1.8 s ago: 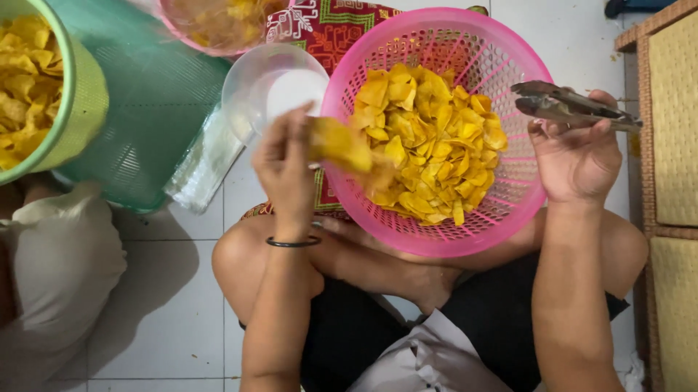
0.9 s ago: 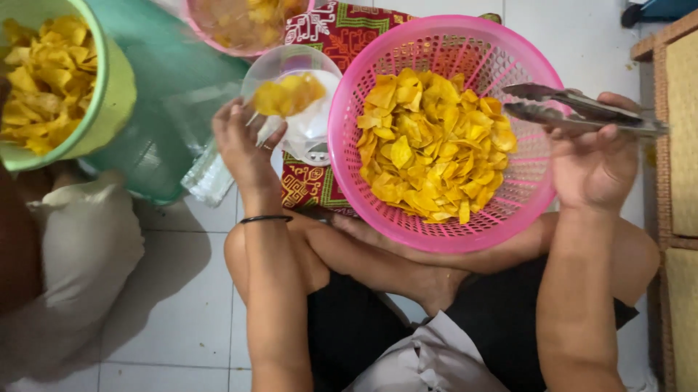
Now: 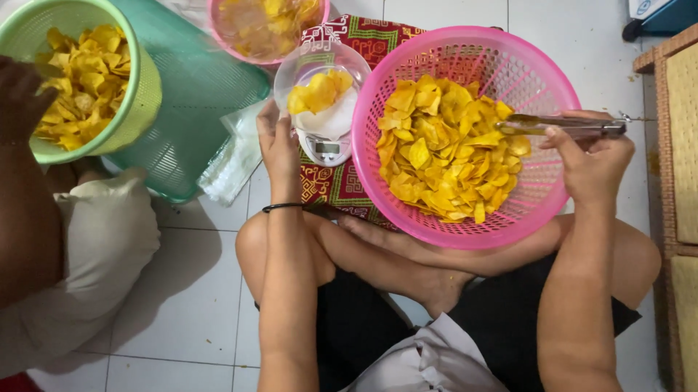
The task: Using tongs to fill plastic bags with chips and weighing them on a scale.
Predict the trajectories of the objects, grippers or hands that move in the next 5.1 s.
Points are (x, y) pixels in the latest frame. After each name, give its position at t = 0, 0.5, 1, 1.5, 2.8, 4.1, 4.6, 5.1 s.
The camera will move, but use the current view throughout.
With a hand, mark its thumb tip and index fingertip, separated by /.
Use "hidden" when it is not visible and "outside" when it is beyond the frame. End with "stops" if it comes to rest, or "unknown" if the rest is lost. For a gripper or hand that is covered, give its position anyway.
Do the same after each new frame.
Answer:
metal tongs: (562, 126) (548, 132) (545, 134) stops
left hand: (286, 115)/(277, 101) (321, 158)/(294, 137) (315, 160)/(295, 140) (316, 161)/(292, 143) (322, 157)/(297, 139) stops
right hand: (547, 127)/(561, 119) (535, 137)/(552, 118) (531, 141)/(549, 121) stops

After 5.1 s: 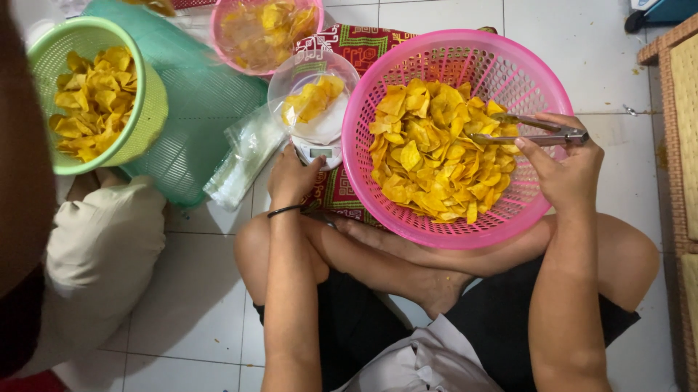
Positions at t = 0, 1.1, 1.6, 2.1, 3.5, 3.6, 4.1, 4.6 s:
clear plastic bag filled with chips: (294, 112) (294, 112) (294, 112) (294, 112) (292, 105) (292, 104) (283, 99) (259, 5)
left hand: (323, 157)/(296, 144) (323, 157)/(296, 144) (324, 157)/(296, 144) (324, 156)/(296, 143) (263, 123)/(259, 130) (253, 126)/(260, 133) (239, 112)/(242, 125) outside

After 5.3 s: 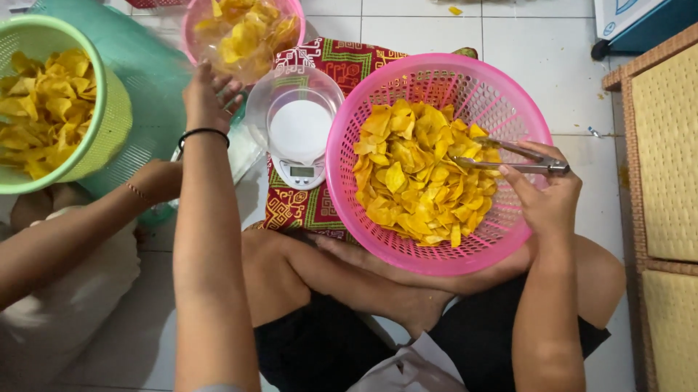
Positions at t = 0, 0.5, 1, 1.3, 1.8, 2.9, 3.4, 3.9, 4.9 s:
metal tongs: (514, 159) (525, 163) (512, 171) (515, 166) (546, 177) (614, 125) (571, 153) (608, 120) (579, 260)
empty clear plastic bag: hidden hidden hidden hidden hidden hidden (531, 120) (562, 115) (489, 196)
left hand: (206, 60)/(216, 67) (341, 268)/(348, 272) (368, 353)/(382, 352) (185, 183)/(204, 183) (430, 185)/(415, 144) (401, 165)/(406, 150) (391, 158)/(390, 137) (399, 155)/(402, 140) (417, 194)/(435, 186)
right hand: (502, 167)/(520, 144) (513, 171)/(530, 149) (493, 178)/(516, 157) (492, 173)/(520, 152) (550, 200)/(573, 155) (594, 132)/(606, 145) (553, 154)/(576, 169) (590, 129)/(593, 133) (531, 228)/(566, 204)

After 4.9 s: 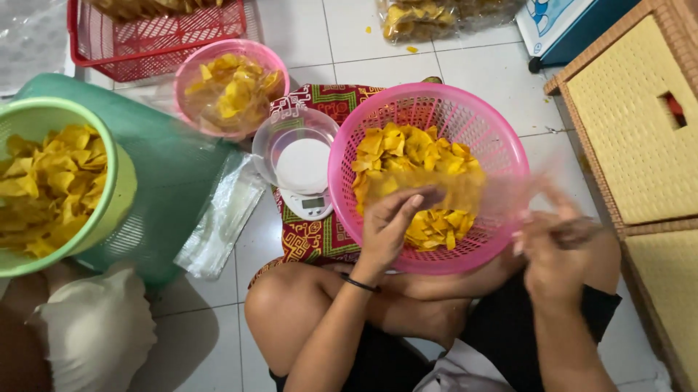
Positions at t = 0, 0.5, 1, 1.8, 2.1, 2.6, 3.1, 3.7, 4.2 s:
metal tongs: (567, 232) (531, 220) (649, 110) (521, 139) (570, 117) (491, 225) (521, 231) (482, 253) (485, 253)
empty clear plastic bag: (480, 194) (446, 208) (380, 163) (349, 153) (367, 152) (422, 190) (432, 181) (424, 170) (448, 183)
empty clear plastic bag: hidden (462, 215) (548, 118) (505, 119) hidden hidden hidden hidden hidden
left hand: (422, 200)/(435, 191) (437, 216)/(434, 222) (383, 179)/(386, 176) (349, 174)/(351, 181) (338, 170)/(345, 175) (384, 179)/(397, 183) (419, 192)/(433, 183) (424, 213)/(420, 163) (431, 218)/(438, 168)
right hand: (522, 213)/(545, 189) (482, 214)/(492, 222) (602, 97)/(619, 102) (518, 152)/(527, 157) (544, 132)/(555, 137) (457, 228)/(458, 220) (478, 228)/(479, 228) (483, 261)/(467, 222) (501, 217)/(452, 244)

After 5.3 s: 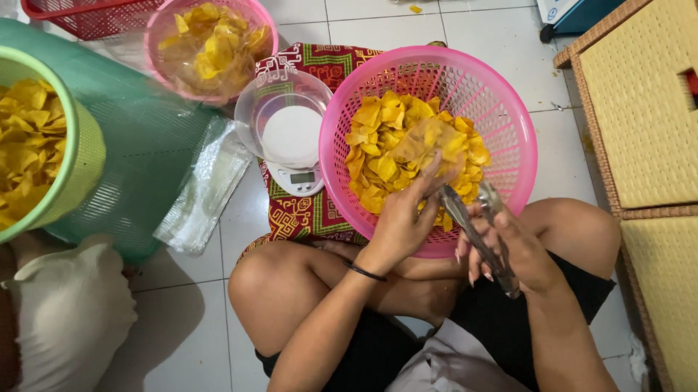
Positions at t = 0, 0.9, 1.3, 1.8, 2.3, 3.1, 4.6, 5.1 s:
metal tongs: (487, 240) (500, 241) (505, 235) (539, 212) (530, 213) (487, 230) (483, 224) (496, 214)
empty clear plastic bag: (436, 158) (458, 170) (448, 166) (457, 166) (468, 164) (450, 133) (463, 122) (441, 128)
left hand: (434, 201)/(439, 151) (445, 189)/(455, 182) (451, 204)/(463, 185) (441, 186)/(447, 165) (448, 203)/(452, 160) (380, 164)/(397, 139) (423, 172)/(425, 169) (477, 230)/(475, 212)
right hand: (500, 211)/(464, 207) (519, 220)/(471, 216) (535, 205)/(480, 212) (516, 206)/(492, 183) (491, 208)/(495, 205) (523, 226)/(454, 215) (516, 209)/(449, 212) (502, 210)/(477, 201)

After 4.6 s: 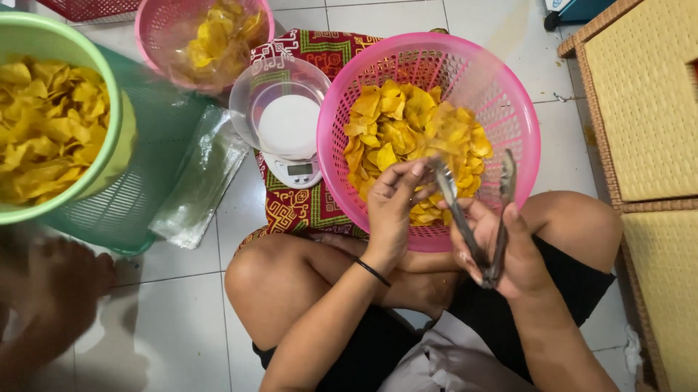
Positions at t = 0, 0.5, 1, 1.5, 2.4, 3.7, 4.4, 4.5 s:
metal tongs: (483, 220) (496, 210) (446, 231) (456, 241) (453, 197) (427, 202) (425, 199) (428, 195)
empty clear plastic bag: (464, 114) (441, 121) (394, 175) (393, 186) (385, 178) (413, 190) stops
left hand: (422, 166)/(424, 163) (477, 226)/(474, 207) (416, 177)/(418, 151) (399, 165)/(399, 141) (392, 160)/(395, 142) (448, 186)/(449, 171) (394, 165)/(396, 138) (398, 166)/(398, 144)
right hand: (517, 205)/(448, 207) (502, 205)/(477, 196) (447, 231)/(434, 215) (455, 249)/(449, 245) (488, 215)/(487, 210) (447, 228)/(458, 207) (449, 221)/(455, 199) (450, 220)/(459, 196)

